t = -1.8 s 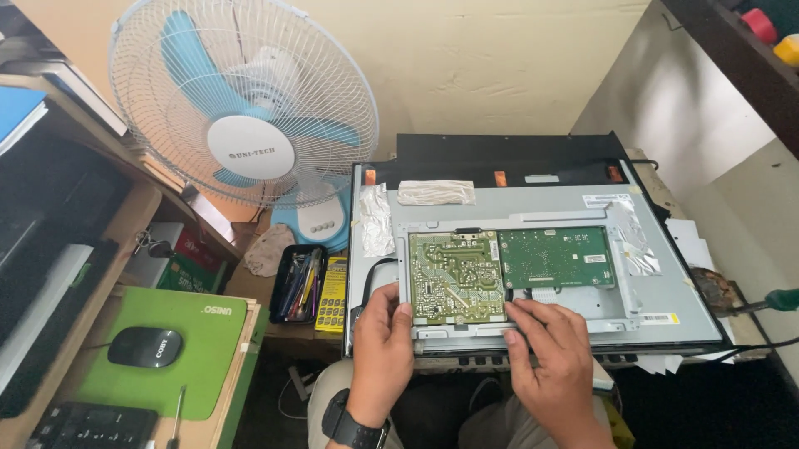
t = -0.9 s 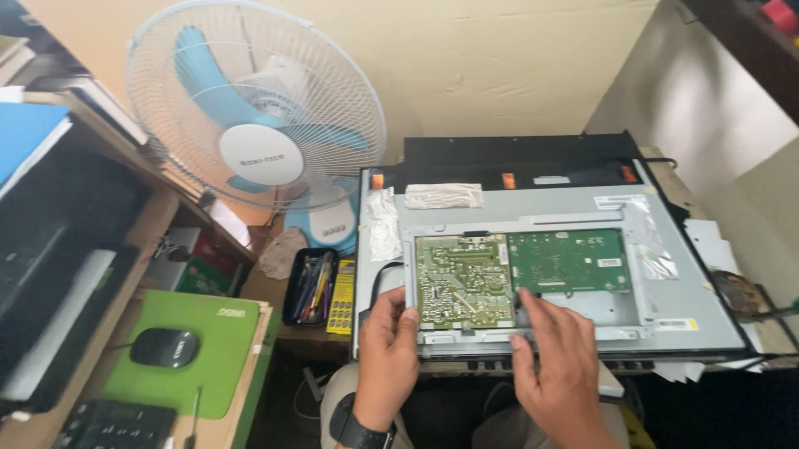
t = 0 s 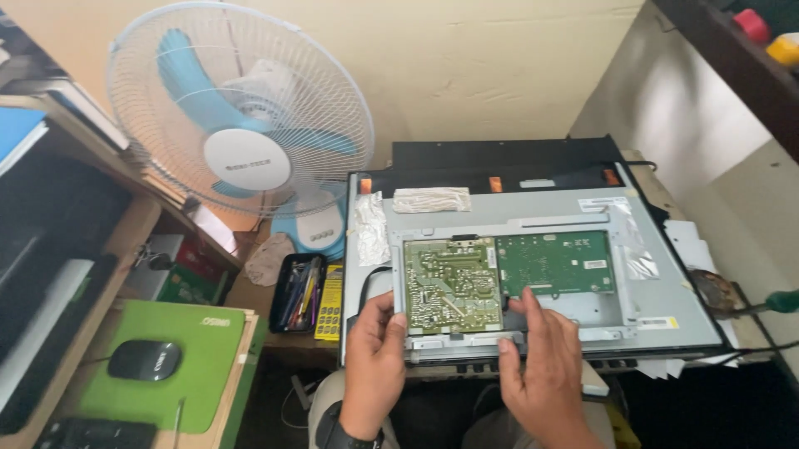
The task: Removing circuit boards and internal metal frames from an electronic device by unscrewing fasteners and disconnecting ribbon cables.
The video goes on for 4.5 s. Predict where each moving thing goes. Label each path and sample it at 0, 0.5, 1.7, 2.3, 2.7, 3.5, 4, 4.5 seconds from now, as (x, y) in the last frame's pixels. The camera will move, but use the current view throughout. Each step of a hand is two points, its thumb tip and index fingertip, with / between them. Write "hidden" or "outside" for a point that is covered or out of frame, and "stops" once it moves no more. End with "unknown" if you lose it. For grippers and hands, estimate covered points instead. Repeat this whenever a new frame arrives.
right hand: (505, 340)/(522, 292) (504, 342)/(522, 308) (506, 339)/(502, 310) stops

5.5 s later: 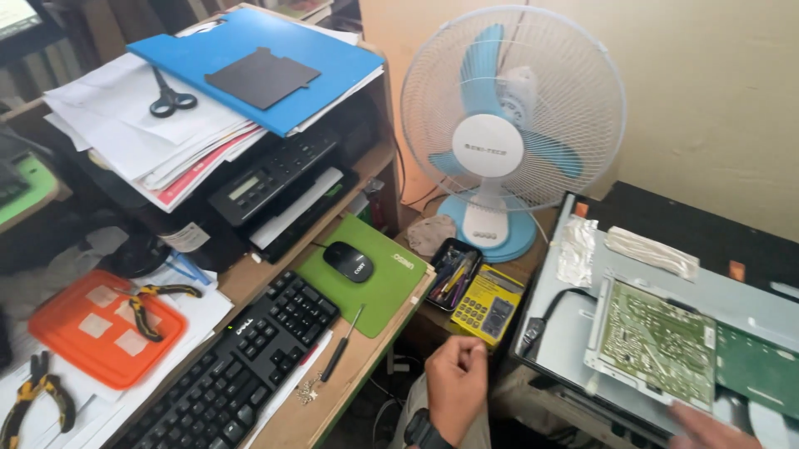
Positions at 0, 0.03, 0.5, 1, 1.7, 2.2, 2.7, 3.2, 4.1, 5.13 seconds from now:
left hand: (478, 345)/(483, 348) (468, 342)/(472, 345) (456, 315)/(461, 311) (456, 307)/(451, 308) (438, 310)/(435, 295) (446, 283)/(441, 278) (444, 291)/(440, 278) (443, 288)/(435, 279) (453, 293)/(434, 272) (436, 285)/(434, 269)
right hand: (694, 430)/(698, 387) (700, 426)/(701, 385) (484, 439)/(475, 413) (462, 373)/(458, 361) (468, 379)/(460, 374) (465, 386)/(457, 381) (463, 386)/(455, 383) (463, 392)/(455, 388) (457, 396)/(449, 391) (456, 397)/(449, 395)

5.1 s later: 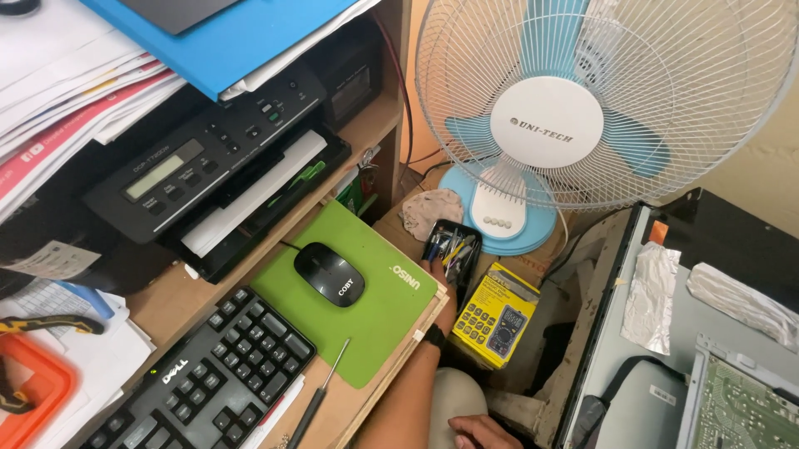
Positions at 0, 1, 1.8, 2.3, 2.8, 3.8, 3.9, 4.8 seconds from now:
black tool case: (451, 259) (451, 264) (449, 278) (458, 390) outside (447, 444) (456, 414) (514, 333)
left hand: (438, 284)/(438, 265) (411, 302)/(415, 284) (439, 317)/(427, 300) (434, 435)/(406, 393) outside outside/(391, 420) (428, 445)/(403, 396) (459, 362)/(439, 334)
right hand: (457, 432)/(446, 424) (457, 429)/(448, 420) outside/(450, 436) (481, 448)/(491, 413) outside outside outside outside

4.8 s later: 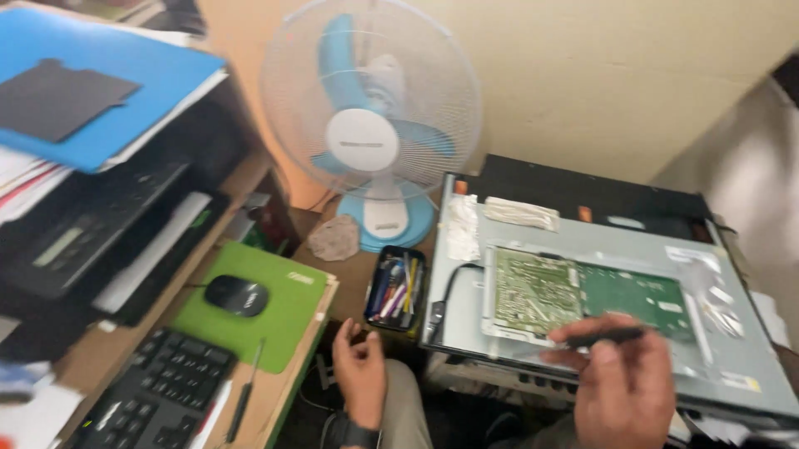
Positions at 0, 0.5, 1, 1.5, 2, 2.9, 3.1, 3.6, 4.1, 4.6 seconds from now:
black-handled screwdriver: (587, 340) (638, 308) (596, 312) (579, 312) (579, 303) (571, 329) (565, 337) (570, 327) (575, 317) (579, 307)
left hand: (375, 335)/(354, 320) (483, 309)/(487, 283) (489, 314)/(489, 290) (491, 315)/(490, 293) (561, 324)/(560, 333) (531, 315)/(540, 316) (514, 251)/(530, 244) (511, 250)/(529, 248) (510, 250)/(530, 249) (529, 311)/(560, 296)
right hand: (598, 345)/(604, 325) (643, 316)/(687, 281) (598, 320)/(621, 283) (568, 319)/(575, 289) (574, 307)/(572, 279) (609, 277)/(577, 315) (609, 279)/(572, 314) (601, 272)/(579, 312) (569, 287)/(544, 301) (565, 305)/(577, 279)

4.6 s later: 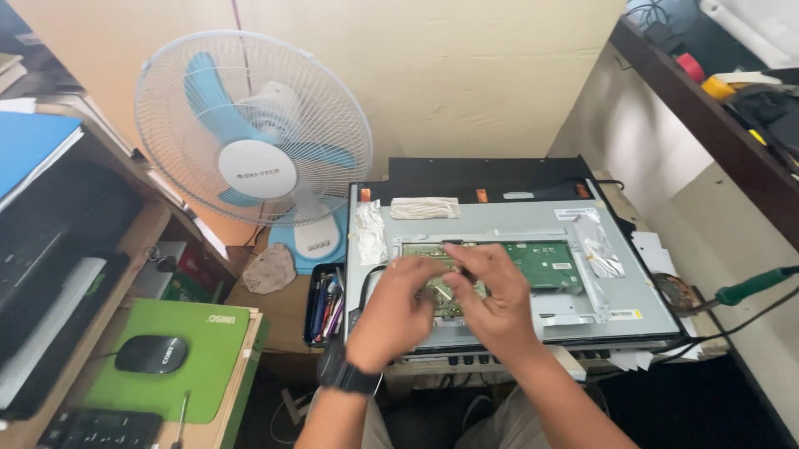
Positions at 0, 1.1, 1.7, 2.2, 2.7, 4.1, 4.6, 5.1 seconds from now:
metal frame with circuit boards: (489, 277) (489, 277) (488, 276) (502, 255) (459, 225) (383, 310) (409, 347) (433, 380)
black-handled screwdriver: (454, 274) (456, 279) (567, 317) (597, 395) (561, 404) (532, 362) (544, 331) (558, 277)
LCD monitor panel: (503, 253) (503, 253) (503, 253) (503, 253) (503, 253) (526, 259) (513, 250) (525, 219)
left hand: (427, 289)/(452, 269) (448, 306)/(442, 304) (407, 288)/(392, 308) (411, 267)/(393, 288) (350, 268)/(342, 285) (246, 344)/(232, 367) unknown
right hand: (445, 276)/(446, 250) (454, 289)/(442, 248) (557, 319)/(548, 298) (580, 353)/(556, 358) (552, 340)/(550, 347) (555, 298)/(555, 307) (572, 286)/(564, 283) (588, 233)/(588, 229)

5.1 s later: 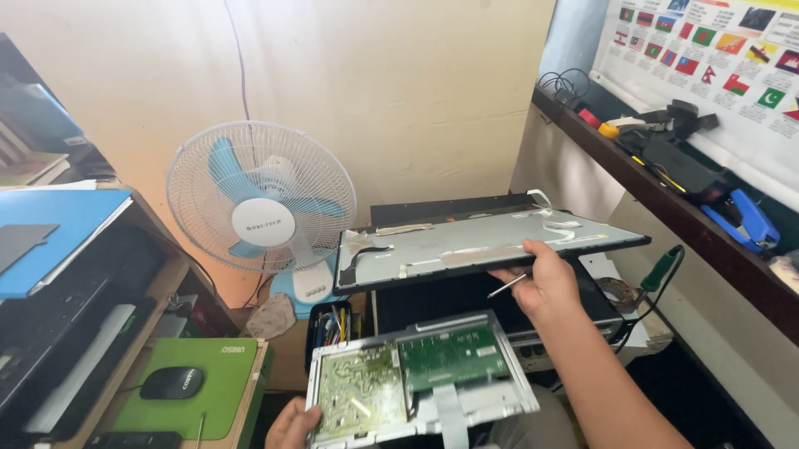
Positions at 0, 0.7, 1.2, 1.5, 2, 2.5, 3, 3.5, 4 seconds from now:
metal frame with circuit boards: (417, 380) (436, 308) (437, 318) (464, 332) hidden hidden hidden hidden hidden
black-handled screwdriver: (509, 284) (512, 289) (525, 294) (533, 303) (544, 322) (563, 204) (578, 92) outside outside
LCD monitor panel: (481, 243) (482, 243) (489, 249) (489, 259) (471, 267) (425, 171) (407, 74) outside outside
left hand: (318, 407)/(308, 426) (368, 322)/(354, 338) (358, 318)/(358, 322) (325, 300)/(338, 300) (333, 305)/(336, 292) (294, 240)/(289, 222) (242, 153)/(243, 157) outside/(271, 4) outside
right hand: (524, 246)/(526, 243) (528, 247)/(529, 248) (538, 244)/(552, 250) (542, 251)/(547, 244) (552, 264)/(555, 256) (521, 192)/(530, 174) (543, 105)/(516, 129) outside outside

